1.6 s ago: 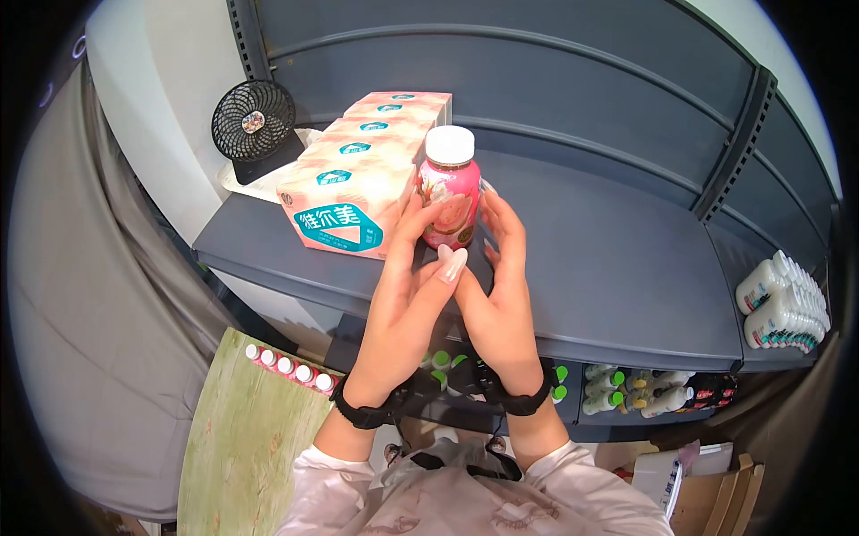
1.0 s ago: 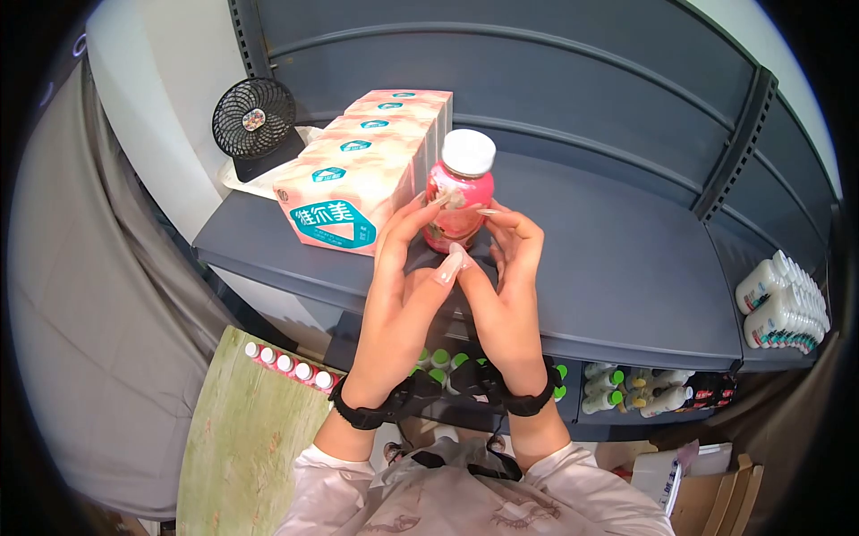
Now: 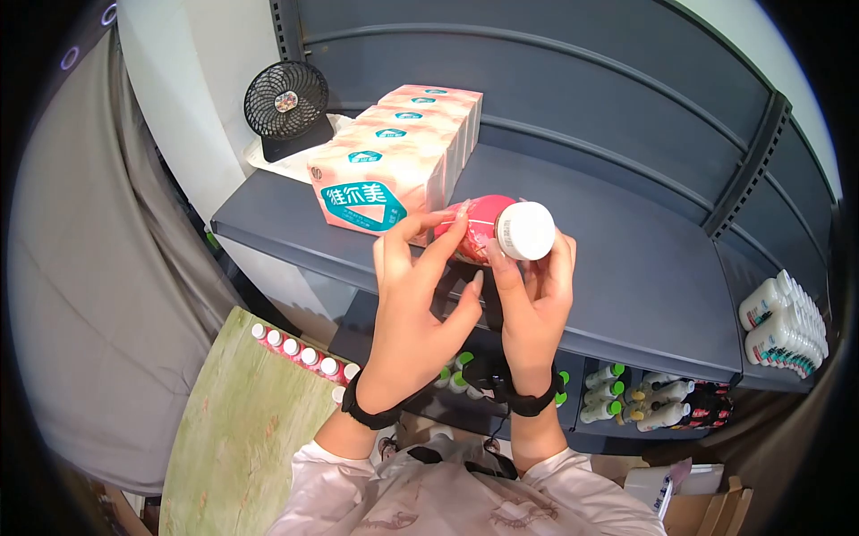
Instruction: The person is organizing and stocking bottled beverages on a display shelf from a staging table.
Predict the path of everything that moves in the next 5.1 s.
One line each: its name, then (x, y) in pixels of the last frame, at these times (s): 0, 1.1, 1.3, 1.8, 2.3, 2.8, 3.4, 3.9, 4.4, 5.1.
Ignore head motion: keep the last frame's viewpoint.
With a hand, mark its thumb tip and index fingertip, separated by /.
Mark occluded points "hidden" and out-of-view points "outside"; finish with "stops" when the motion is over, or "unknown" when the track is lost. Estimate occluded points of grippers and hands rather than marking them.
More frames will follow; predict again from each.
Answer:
pink drink bottle with white cap: (494, 229) (371, 347) (333, 350) (291, 363) (303, 376) (321, 386) stops
left hand: (466, 281)/(462, 216) (388, 368)/(338, 316) (344, 366)/(311, 332) (292, 370)/(283, 355) (301, 376)/(295, 368) (317, 387)/(304, 373) (322, 388)/(307, 375) (255, 352)/(246, 341) (264, 338)/(250, 322) (257, 345)/(249, 341)
right hand: (486, 256)/(529, 212) (346, 368)/(347, 319) (313, 367)/(316, 331) (282, 375)/(284, 351) (297, 376)/(293, 365) (314, 378)/(309, 370) (301, 363)/(300, 363) (280, 347)/(281, 344) (274, 344)/(271, 337) (265, 354)/(252, 341)

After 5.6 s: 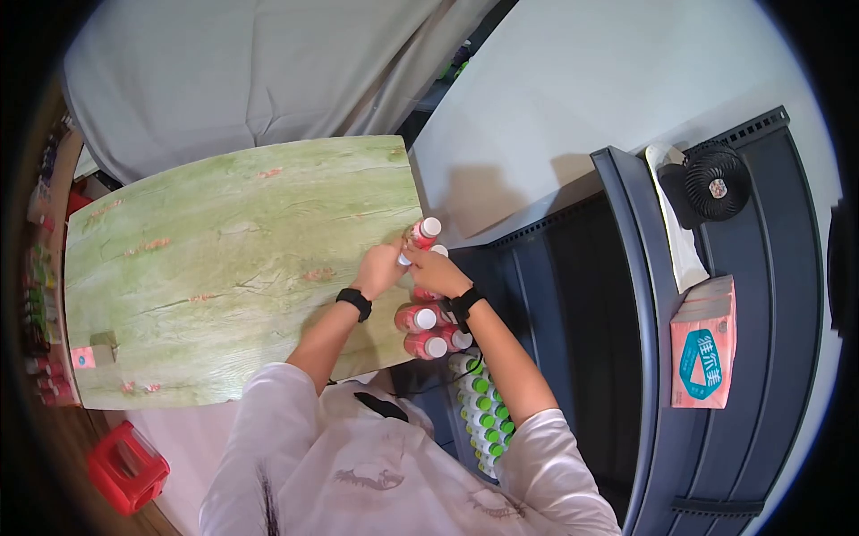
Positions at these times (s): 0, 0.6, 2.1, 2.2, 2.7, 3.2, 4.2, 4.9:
pink drink bottle with white cap: (403, 259) (410, 285) stops
pink drink bottle with white cap: (423, 234) (423, 234) (425, 230) (424, 229) (425, 229) (412, 238) (406, 260) (410, 260)
left hand: (406, 262)/(401, 248) (417, 293)/(414, 265) (418, 239)/(417, 226) (422, 238)/(423, 224) (427, 236)/(425, 226) (412, 247)/(404, 232) (408, 268)/(401, 255) (418, 271)/(408, 254)
right hand: (413, 265)/(402, 250) (421, 292)/(416, 286) (429, 237)/(431, 215) (427, 238)/(428, 217) (431, 246)/(425, 220) (417, 259)/(407, 230) (430, 258)/(427, 245) (430, 259)/(431, 246)

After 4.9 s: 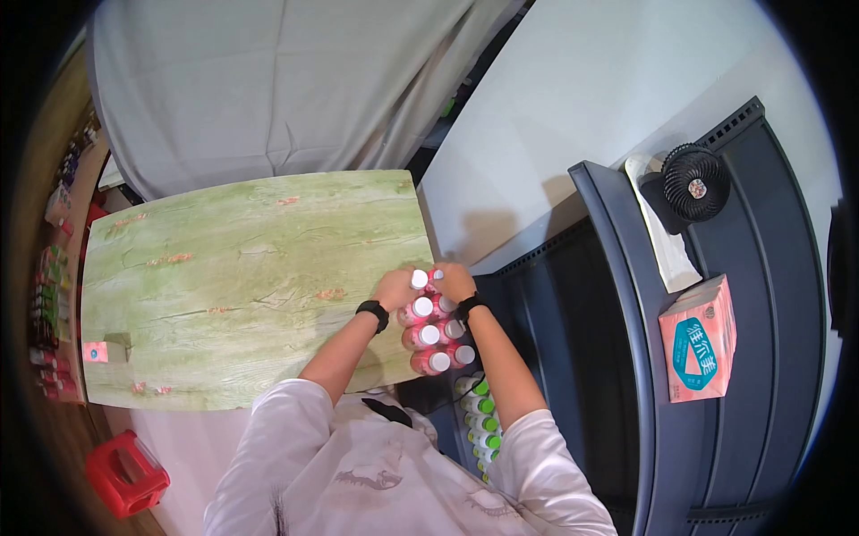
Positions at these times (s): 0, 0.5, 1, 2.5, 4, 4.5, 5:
left hand: (423, 290)/(414, 276) (423, 293)/(414, 277) (416, 294)/(411, 272) (599, 532)/(606, 531) unknown
right hand: (434, 280)/(435, 269) (443, 295)/(451, 266) (491, 339)/(492, 320) outside unknown

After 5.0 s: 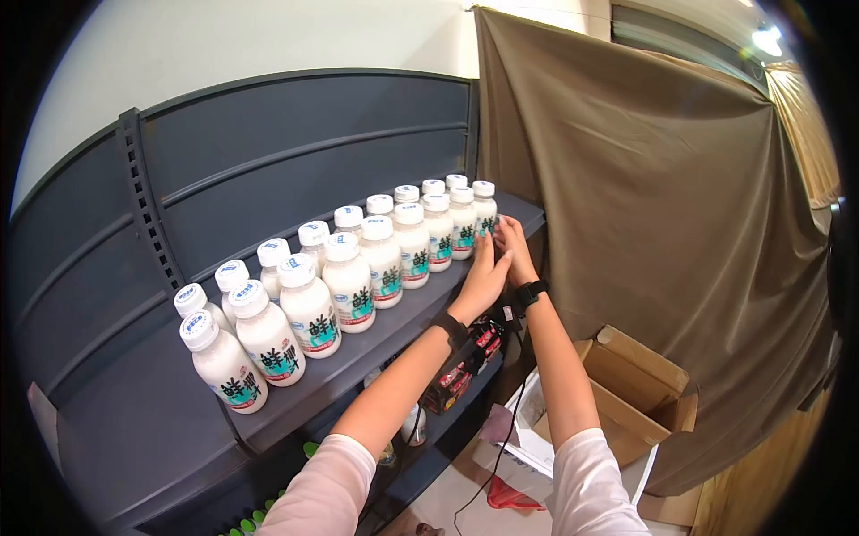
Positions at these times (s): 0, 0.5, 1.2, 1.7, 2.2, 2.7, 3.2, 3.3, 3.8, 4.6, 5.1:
white milk bottle with teal label: (485, 210) (487, 214) (505, 254) (290, 471) hidden hidden hidden hidden hidden hidden hidden
left hand: (509, 252)/(485, 232) (508, 268)/(485, 236) (488, 315)/(495, 284) outside/(285, 524) unknown
right hand: (502, 220)/(497, 217) (491, 216)/(486, 216) (488, 273)/(500, 260) (287, 505)/(285, 441) unknown

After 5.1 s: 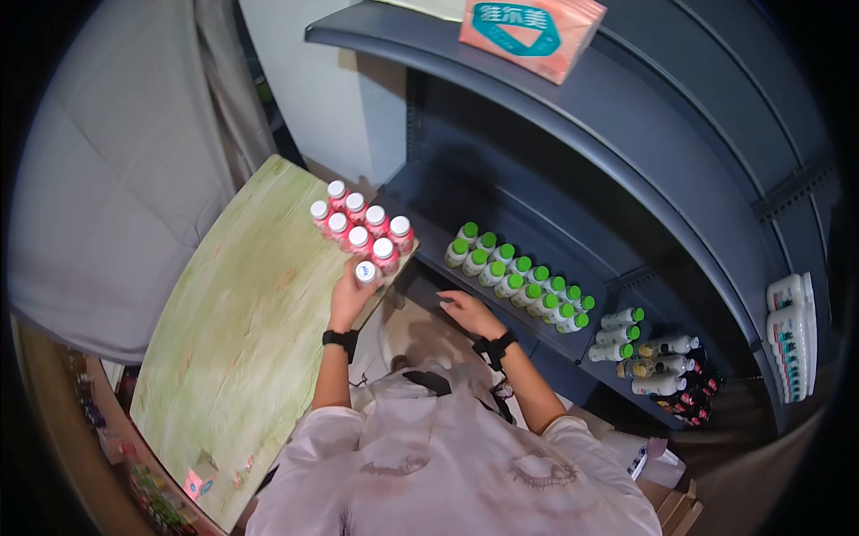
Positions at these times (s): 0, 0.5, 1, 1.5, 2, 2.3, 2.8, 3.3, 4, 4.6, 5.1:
white milk bottle with teal label: (800, 396) (800, 396) (800, 396) (800, 396) (800, 396) (801, 395) (801, 402) (787, 418) (612, 353) (329, 312) (325, 280)
left hand: (377, 281)/(360, 256) (445, 278)/(448, 263) (711, 403)/(724, 396) (766, 432)/(779, 422) (781, 429)/(795, 409) (781, 426)/(796, 405) (779, 424)/(790, 416) (767, 429)/(784, 417) (619, 374)/(620, 328) (340, 321)/(319, 297) (333, 283)/(323, 268)
right hand: (441, 305)/(438, 294) (602, 343)/(597, 325) (733, 416)/(738, 402) (784, 427)/(788, 420) (801, 406)/(801, 396) (802, 400)/(800, 389) (799, 406)/(800, 395) (770, 417)/(780, 415) (585, 374)/(614, 326) (345, 334)/(336, 289) (340, 298)/(336, 270)

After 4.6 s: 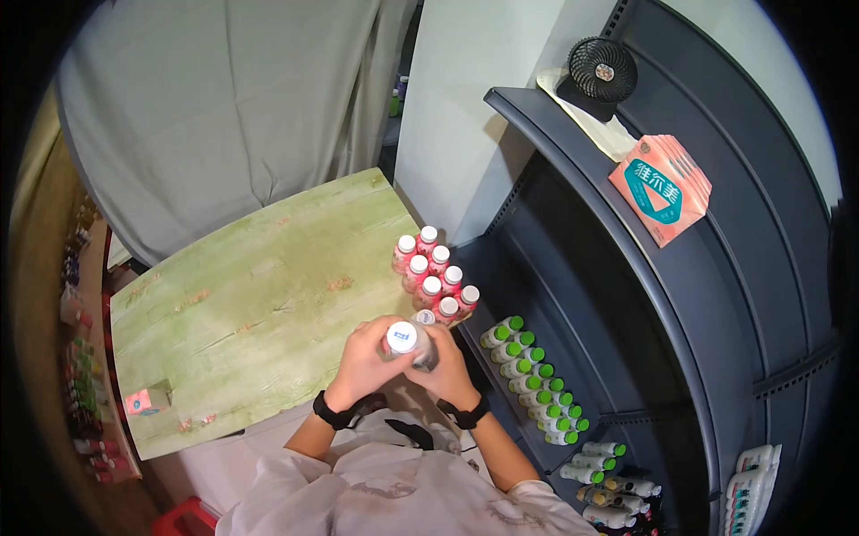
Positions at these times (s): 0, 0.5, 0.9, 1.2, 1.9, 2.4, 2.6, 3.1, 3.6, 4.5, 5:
white milk bottle with teal label: (407, 343) (393, 309) (401, 303) (404, 301) (407, 299) (407, 300) (408, 303) hidden hidden hidden hidden
left hand: (415, 355)/(406, 326) (400, 315)/(397, 298) (408, 308)/(406, 292) (409, 307)/(410, 292) (417, 306)/(411, 289) (418, 306)/(415, 292) (408, 301)/(402, 290) (494, 316)/(495, 300) (669, 532)/(681, 529) unknown
right hand: (404, 367)/(419, 326) (397, 331)/(406, 305) (402, 327)/(411, 302) (401, 325)/(413, 300) (426, 323)/(430, 300) (484, 358)/(482, 348) (523, 381)/(519, 371) (600, 438)/(601, 424) outside unknown

